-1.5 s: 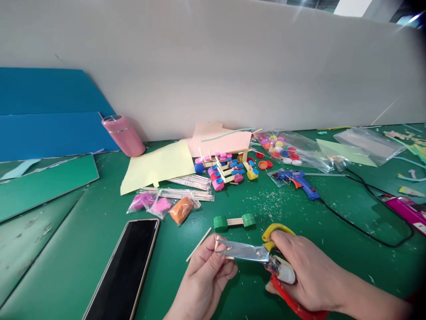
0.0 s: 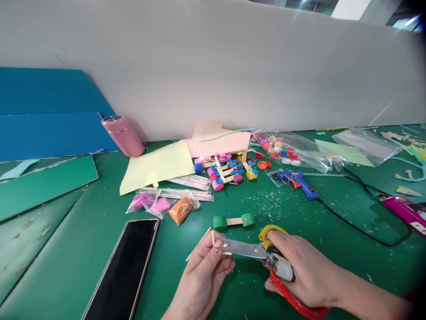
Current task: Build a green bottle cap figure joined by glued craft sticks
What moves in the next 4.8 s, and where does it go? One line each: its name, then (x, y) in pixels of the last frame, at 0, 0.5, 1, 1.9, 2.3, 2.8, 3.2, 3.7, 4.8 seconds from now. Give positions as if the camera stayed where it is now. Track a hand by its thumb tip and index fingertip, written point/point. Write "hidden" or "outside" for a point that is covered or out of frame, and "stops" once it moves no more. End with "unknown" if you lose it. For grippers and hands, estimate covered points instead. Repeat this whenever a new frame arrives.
scissors with red and yellow handles: (268, 258) (268, 259) (266, 256) (267, 258) (269, 229) (246, 215) (254, 209) (240, 222) (266, 250)
short wooden stick: (213, 238) (214, 241) (212, 240) (211, 238) (216, 238) (231, 242) (240, 238) (229, 239) (217, 235)
short wooden stick: (227, 253) (228, 256) (227, 254) (226, 257) (230, 256) (240, 263) (234, 264) (226, 265) (226, 265)
short wooden stick: hidden hidden (226, 249) (225, 249) (229, 248) (241, 258) hidden hidden hidden
left hand: (224, 242)/(224, 250) (226, 245)/(226, 251) (225, 243)/(225, 252) (223, 242)/(224, 252) (227, 240)/(231, 256) (242, 250)/(243, 267) (234, 251)/(239, 261) (231, 243)/(239, 262) (219, 239)/(227, 242)
right hand: (270, 282)/(275, 262) (264, 279)/(273, 260) (262, 271)/(272, 258) (262, 278)/(274, 262) (255, 245)/(262, 240) (231, 233)/(240, 227) (238, 228)/(247, 224) (227, 248)/(238, 234) (265, 268)/(266, 247)

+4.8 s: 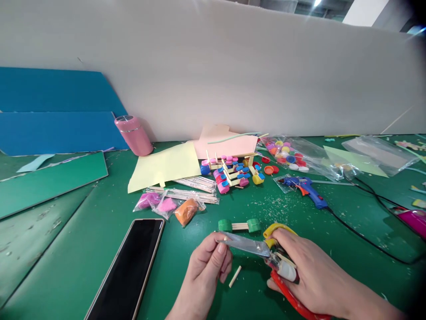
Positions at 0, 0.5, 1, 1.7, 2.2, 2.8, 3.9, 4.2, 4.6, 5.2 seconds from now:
scissors with red and yellow handles: (274, 258) (272, 259) (273, 259) (273, 258) (274, 254) (275, 261) (273, 265) (273, 266) (274, 257) (273, 263)
left hand: (227, 244)/(234, 246) (228, 243)/(232, 249) (227, 243)/(232, 249) (225, 241)/(231, 248) (227, 240)/(236, 251) (228, 241)/(234, 255) (228, 248)/(234, 257) (229, 248)/(235, 257) (229, 248)/(236, 255) (229, 247)/(233, 251)
right hand: (272, 277)/(274, 255) (270, 283)/(274, 264) (271, 279)/(274, 270) (271, 276)/(274, 257) (271, 272)/(278, 260) (274, 282)/(280, 267) (272, 288)/(277, 273) (270, 284)/(277, 275) (268, 275)/(281, 265) (272, 283)/(277, 265)

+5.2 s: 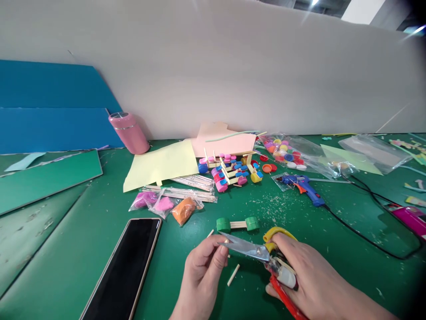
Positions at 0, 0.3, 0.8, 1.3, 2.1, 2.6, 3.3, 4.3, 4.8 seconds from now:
scissors with red and yellow handles: (272, 261) (271, 262) (270, 262) (270, 264) (269, 265) (273, 262) (274, 266) (275, 271) (278, 263)
short wooden stick: (226, 242) (227, 243) (227, 242) (227, 243) (227, 245) (227, 244) (229, 247) stops
left hand: (227, 246)/(231, 250) (225, 249)/(232, 253) (228, 247)/(231, 264) (227, 249)/(234, 260) (229, 250)/(234, 261) (226, 248)/(234, 258) (228, 250)/(234, 266) (227, 257)/(235, 268) (227, 247)/(235, 262)
right hand: (271, 281)/(275, 263) (271, 284)/(275, 264) (271, 285)/(277, 267) (270, 288)/(279, 272) (264, 279)/(273, 273) (273, 287)/(279, 269) (276, 293)/(282, 273) (268, 290)/(278, 275) (273, 284)/(284, 271)

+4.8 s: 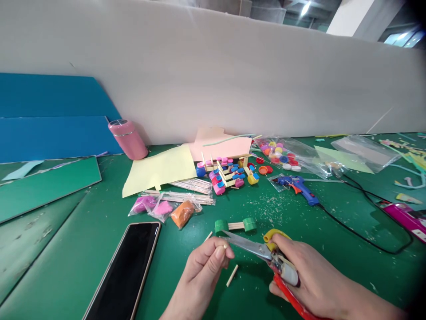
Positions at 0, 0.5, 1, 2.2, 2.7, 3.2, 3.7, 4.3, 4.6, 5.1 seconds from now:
scissors with red and yellow handles: (274, 260) (276, 267) (279, 241) (278, 270) (276, 260) (277, 264) (277, 266) (276, 268) (275, 266) (278, 265)
short wooden stick: (224, 247) (226, 250) (221, 252) (225, 259) (226, 257) (227, 251) stops
left hand: (225, 247)/(233, 260) (226, 251)/(234, 266) (221, 250)/(231, 271) (227, 258)/(235, 282) (225, 256)/(230, 262) (224, 253)/(227, 260) (224, 251)/(226, 258) (226, 254)/(227, 265) (226, 251)/(229, 264) (226, 249)/(232, 265)
right hand: (270, 282)/(280, 268) (276, 295)/(283, 273) (268, 258)/(281, 256) (275, 296)/(283, 274) (273, 281)/(285, 271) (277, 287)/(284, 268) (276, 292)/(285, 272) (272, 292)/(281, 272) (267, 280)/(277, 270) (275, 288)/(284, 271)

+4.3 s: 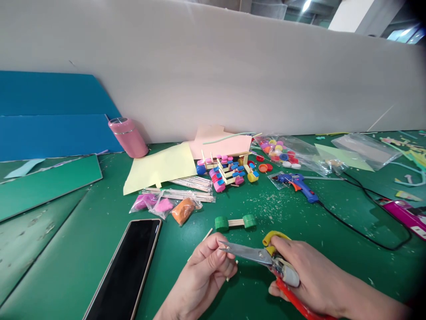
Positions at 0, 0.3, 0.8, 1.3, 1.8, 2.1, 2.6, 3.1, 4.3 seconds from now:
scissors with red and yellow handles: (275, 263) (274, 262) (277, 260) (278, 264) (296, 214) (298, 218) stops
short wooden stick: (226, 248) (226, 249) (227, 248) (232, 258) (220, 243) (215, 235) (207, 225) (243, 240) (252, 255)
short wooden stick: (232, 271) (232, 271) (232, 271) (232, 271) (232, 271) (232, 271) (229, 259) (247, 242) hidden
left hand: (225, 249)/(227, 260) (225, 246)/(229, 259) (226, 244)/(231, 260) (232, 252)/(237, 273) (214, 235)/(216, 230) (209, 235)/(210, 227) (209, 233)/(207, 224) (245, 239)/(245, 246) (253, 246)/(251, 257)
right hand: (271, 287)/(280, 267) (266, 275)/(276, 265) (274, 283)/(283, 266) (272, 281)/(284, 268) (303, 226)/(307, 218) (291, 241)/(282, 234) (233, 259)/(233, 262) (249, 242)/(244, 238) (248, 240)/(250, 249)

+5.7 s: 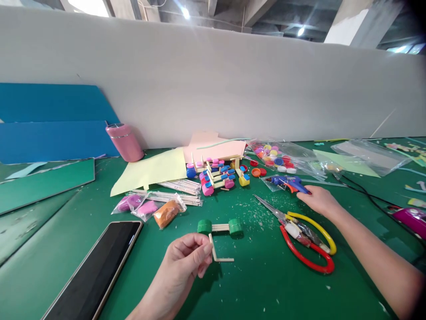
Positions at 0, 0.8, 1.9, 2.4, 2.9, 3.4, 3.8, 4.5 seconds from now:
blue hot glue gun: (292, 183) (271, 185) (277, 180) (279, 169) (304, 163) (267, 192) (264, 215) (264, 222)
short wooden stick: (212, 247) (282, 221) (271, 217) (274, 221) (220, 234) (198, 227) (202, 233) (209, 240)
small clear plastic bag: (271, 183) (246, 189) (247, 200) (255, 191) (267, 183) stops
left hand: (216, 242)/(212, 255) (280, 224)/(286, 232) (269, 220)/(274, 227) (272, 224)/(276, 233) (221, 233)/(221, 242) (200, 226)/(198, 232) (202, 229)/(201, 238) (209, 236)/(208, 243)
right hand: (298, 194)/(301, 198) (281, 203)/(283, 211) (275, 196)/(274, 197) (272, 188)/(275, 186) (297, 177)/(302, 174) (272, 212)/(268, 209) (267, 240)/(261, 234) (267, 241)/(260, 234)

